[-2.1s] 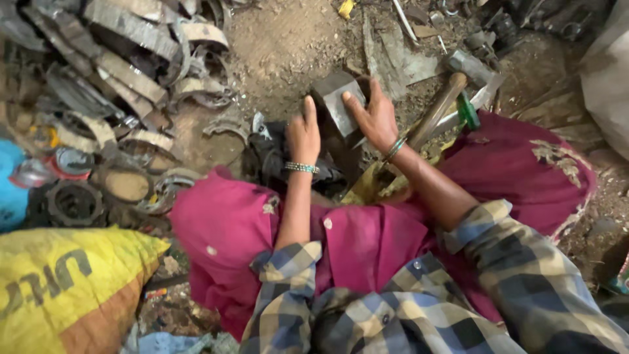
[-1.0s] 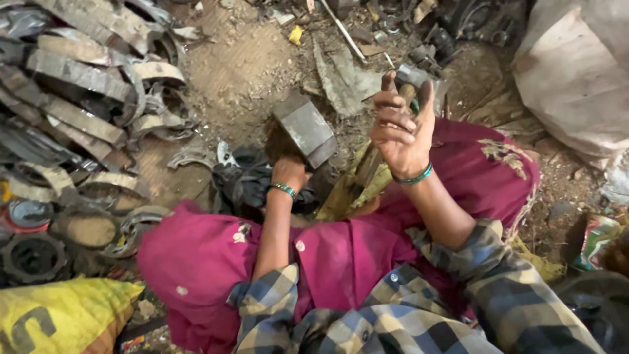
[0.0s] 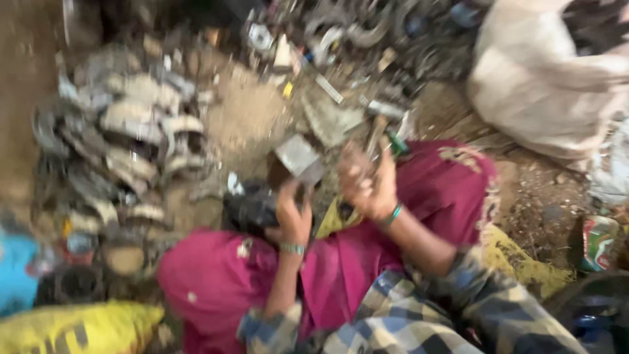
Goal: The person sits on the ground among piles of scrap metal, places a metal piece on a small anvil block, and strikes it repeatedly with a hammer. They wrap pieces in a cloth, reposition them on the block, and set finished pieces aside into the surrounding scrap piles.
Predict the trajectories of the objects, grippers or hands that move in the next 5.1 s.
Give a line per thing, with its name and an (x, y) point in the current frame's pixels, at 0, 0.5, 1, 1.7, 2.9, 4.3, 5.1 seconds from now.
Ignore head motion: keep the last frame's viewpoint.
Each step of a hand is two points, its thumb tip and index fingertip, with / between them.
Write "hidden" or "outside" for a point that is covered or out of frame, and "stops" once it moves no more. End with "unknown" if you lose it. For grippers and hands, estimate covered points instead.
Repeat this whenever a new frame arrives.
dark cloth rag: (251, 208) (251, 208) (251, 208) (251, 208) (251, 208) (251, 208) (281, 202)
curved metal brake shoe: (234, 184) (234, 184) (234, 184) (234, 184) (270, 194) (300, 202) (330, 176)
left hand: (308, 189)/(299, 181) (328, 199)/(320, 193) (327, 194)/(320, 195) (283, 177)/(268, 174) (266, 199)/(253, 183) (309, 209)/(294, 191) (288, 202)/(266, 177)
right hand: (385, 138)/(352, 147) (335, 156)/(307, 174) (344, 155)/(319, 164) (360, 153)/(340, 163) (329, 183)/(323, 177) (318, 222)/(306, 198) (318, 199)/(321, 185)

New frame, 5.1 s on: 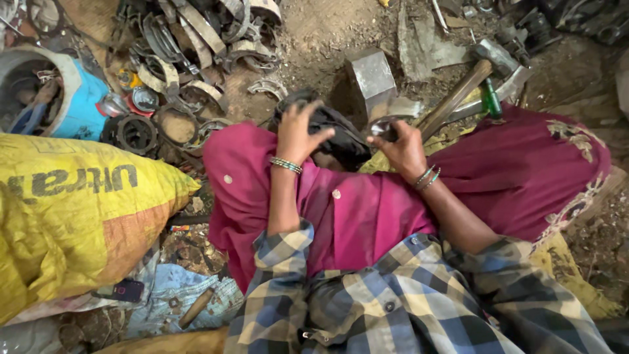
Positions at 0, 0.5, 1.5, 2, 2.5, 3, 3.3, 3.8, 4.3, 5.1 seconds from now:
wooden-handled hammer: (464, 88) (464, 88) (464, 88) (464, 88) (464, 88) (464, 88) (464, 88) (464, 88) (453, 84) (451, 90)
dark cloth rag: (329, 130) (329, 130) (355, 140) (359, 147) (340, 148) (345, 120) stops
curved metal brake shoe: (389, 120) (402, 125) (391, 126) (387, 130) (348, 120) (349, 91) (351, 93) (349, 95) (351, 97) (356, 90)
left hand: (336, 132)/(323, 98) (307, 127)/(307, 109) (354, 144)/(336, 100) (362, 174)/(353, 110) (341, 133)/(332, 113) (340, 94)/(337, 79) (342, 105)/(337, 86) (332, 110)/(335, 89) (335, 111)/(337, 88) (350, 104)/(343, 85)
right hand: (368, 140)/(376, 127) (373, 136)/(379, 121) (374, 146)/(372, 134) (370, 151)/(368, 138) (390, 137)/(396, 110) (429, 119)/(435, 113) (436, 124)/(433, 122) (435, 115)/(431, 120) (428, 90)/(433, 98) (482, 49)/(472, 58)

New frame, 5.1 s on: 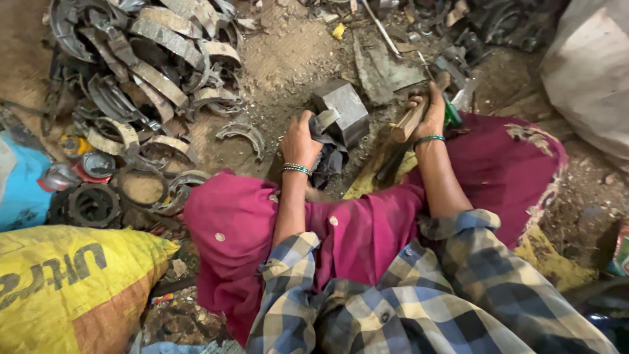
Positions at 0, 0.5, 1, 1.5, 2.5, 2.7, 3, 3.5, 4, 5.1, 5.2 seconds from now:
wooden-handled hammer: (418, 110) (432, 116) (371, 140) (385, 125) (475, 80) (399, 119) (564, 76) (422, 106) (457, 73) (480, 64) (568, 68)
dark cloth rag: (328, 154) (332, 148) (335, 144) (335, 146) (341, 145) (340, 142) (340, 146) stops
curved metal brake shoe: (325, 119) (332, 113) (333, 109) (331, 107) (339, 107) stops
left hand: (321, 132)/(311, 115) (321, 134)/(314, 112) (324, 129)/(314, 107) (319, 126)/(312, 106) (325, 122)/(318, 104) (318, 109)/(315, 97) (321, 120)/(316, 104) (316, 113)/(314, 101) (320, 115)/(317, 106) stops
right hand: (432, 69)/(425, 77) (412, 149)/(430, 128) (369, 160)/(385, 150) (379, 154)/(394, 137) (422, 123)/(432, 117) (392, 128)/(408, 127) (583, 80)/(538, 72) (419, 123)/(426, 126) (415, 118)/(429, 111) (473, 104)/(460, 117) (563, 82)/(525, 84)

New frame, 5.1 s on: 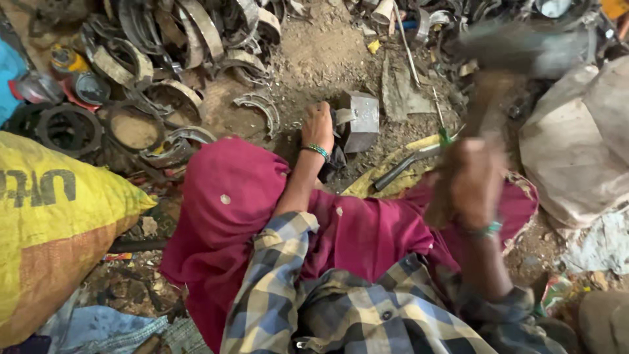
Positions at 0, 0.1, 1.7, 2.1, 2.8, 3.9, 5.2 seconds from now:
wooden-handled hammer: (486, 113) (564, 130) (399, 169) stops
dark cloth rag: (335, 155) (336, 156) (327, 169) (316, 175) (303, 169) (334, 182) (339, 158)
curved metal brake shoe: (344, 116) (344, 117) (337, 153) (340, 169) hidden hidden hidden
curved metal brake shoe: (259, 104) (259, 104) (259, 104) (259, 104) (259, 104) (259, 104) (275, 102)
left hand: (325, 115)/(325, 107) (325, 118)/(325, 109) (334, 165)/(339, 144) (320, 177)/(329, 153) (307, 166)/(309, 147) (336, 173)/(338, 158) (283, 98)/(270, 93)
right hand: (473, 144)/(456, 152) (560, 139)/(529, 134) (391, 160)/(405, 147) (340, 173)/(347, 156) (533, 128)/(550, 116) (341, 141)/(364, 88) (344, 171)/(349, 153)

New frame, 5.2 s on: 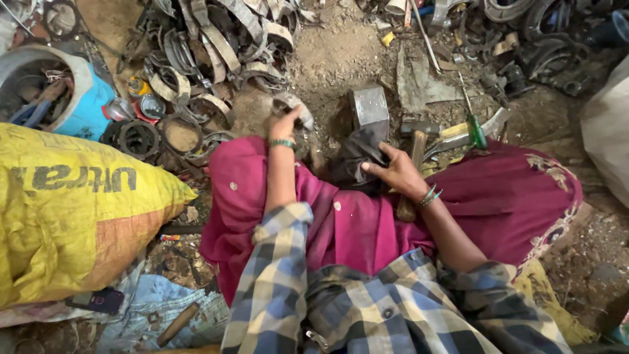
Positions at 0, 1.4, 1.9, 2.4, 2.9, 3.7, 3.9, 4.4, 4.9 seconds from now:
dark cloth rag: (360, 155) (383, 147) (373, 166) (390, 156) (381, 156) (346, 154) (344, 155) (345, 153) (349, 157)
curved metal brake shoe: (294, 105) (360, 144) (360, 154) (406, 127) (405, 123) (339, 131) (339, 121) (349, 119) (351, 119)
left hand: (305, 101)/(295, 98) (359, 155)/(361, 141) (361, 158)/(364, 148) (378, 186)/(365, 144) (349, 157)/(350, 138) (348, 155)/(338, 127) (340, 139)/(331, 114) (350, 135)/(339, 111) (348, 136)/(340, 114)
right hand: (364, 167)/(372, 149) (366, 166)/(394, 118) (365, 179)/(370, 143) (386, 152)/(400, 133) (387, 145)/(409, 130) (359, 182)/(353, 150) (369, 175)/(370, 152) (415, 168)/(418, 158) (417, 156)/(410, 159)

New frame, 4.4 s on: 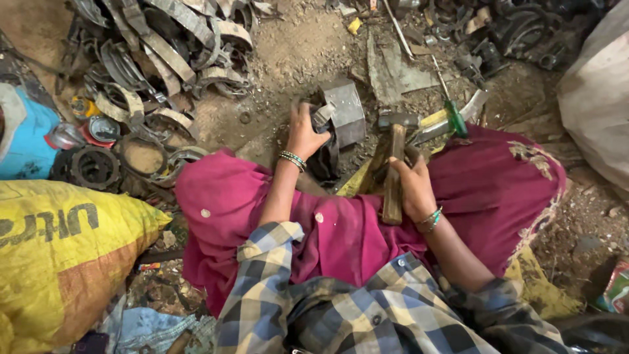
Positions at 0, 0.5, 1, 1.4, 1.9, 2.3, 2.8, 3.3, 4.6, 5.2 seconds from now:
wooden-handled hammer: (396, 157) (399, 159) (402, 140) (369, 133) (442, 93) (376, 126) (538, 96) (546, 64) (456, 68) (419, 106)
dark cloth rag: (324, 149) (329, 153) (335, 150) (340, 147) (343, 145) (344, 147) (347, 149) (344, 144) (341, 147) (341, 149)
curved metal brake shoe: (323, 115) (326, 114) (333, 109) (339, 106) (346, 100) (345, 100) (350, 101) (345, 98) stops
left hand: (327, 130)/(312, 106) (326, 130)/(314, 108) (329, 125)/(320, 106) (336, 122)/(325, 101) (339, 116)/(329, 95) (340, 119)/(330, 95) (339, 116)/(331, 96) (336, 112)/(328, 92) (332, 110)/(326, 92) (329, 106)/(320, 84)
right hand: (397, 159)/(399, 147) (398, 145)/(391, 149) (386, 160)/(399, 151) (365, 156)/(382, 139) (410, 134)/(429, 112) (381, 139)/(395, 113) (506, 76)/(535, 36) (509, 83)/(505, 74) (453, 101)/(457, 104) (410, 122)/(427, 125)

